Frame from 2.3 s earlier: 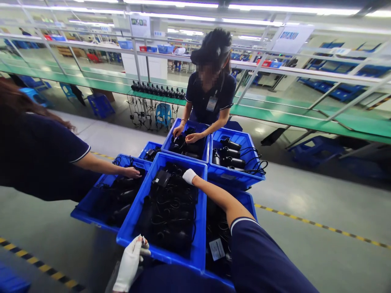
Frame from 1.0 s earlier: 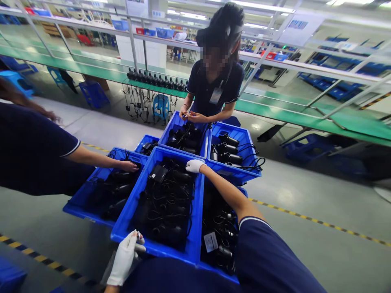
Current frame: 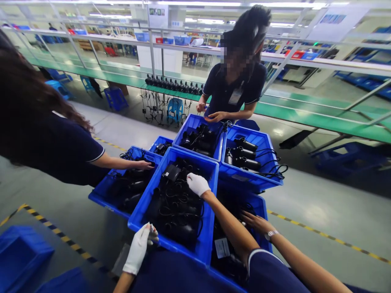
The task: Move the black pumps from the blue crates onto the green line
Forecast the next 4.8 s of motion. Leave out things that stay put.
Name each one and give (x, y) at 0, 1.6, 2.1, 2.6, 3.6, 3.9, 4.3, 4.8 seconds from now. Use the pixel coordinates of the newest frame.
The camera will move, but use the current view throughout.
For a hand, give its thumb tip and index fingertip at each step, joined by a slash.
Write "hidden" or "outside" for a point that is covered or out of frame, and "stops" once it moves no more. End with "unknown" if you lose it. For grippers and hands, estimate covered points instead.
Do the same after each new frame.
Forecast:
right hand: (187, 180)/(186, 181) (121, 282)/(118, 282) (117, 258)/(113, 261) (140, 253)/(141, 243) (136, 260)/(136, 250) (143, 250)/(141, 252) (145, 252)/(142, 254) (158, 233)/(157, 232)

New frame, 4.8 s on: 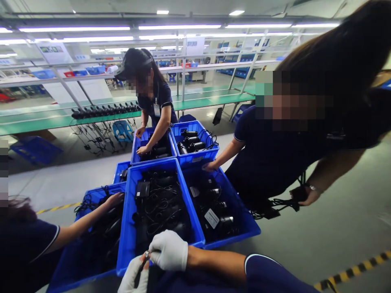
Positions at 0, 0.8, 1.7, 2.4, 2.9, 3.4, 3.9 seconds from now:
left hand: (149, 261)/(146, 253) (144, 250)/(139, 250) (143, 256)/(139, 254) (145, 255)/(140, 252) (145, 256)/(140, 253) (146, 248)/(142, 247) (146, 249)/(143, 247)
right hand: (149, 253)/(150, 253) (165, 173)/(165, 176) (170, 166)/(167, 166) (179, 161)/(181, 163) (171, 159)/(177, 161) (167, 161)/(170, 162) (161, 176)/(163, 172)

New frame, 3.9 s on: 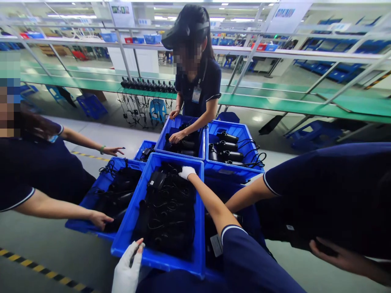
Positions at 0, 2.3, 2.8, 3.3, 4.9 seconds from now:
black pump with power cord: (142, 223) (142, 223) (142, 223) (142, 223) (148, 209)
left hand: (141, 246)/(140, 239) (119, 263)/(128, 251) (132, 274)/(141, 263) (120, 274)/(128, 264) (155, 213)/(147, 212)

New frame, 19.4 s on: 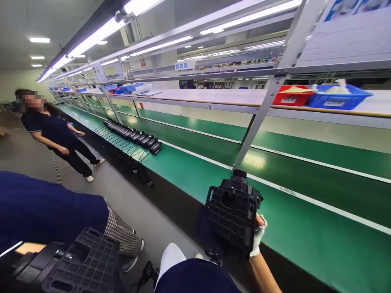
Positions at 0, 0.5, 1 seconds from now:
black pump with power cord: (232, 216) (181, 154) (178, 154)
right hand: (252, 213)/(248, 217) (182, 149)/(184, 151) (174, 152)/(183, 155)

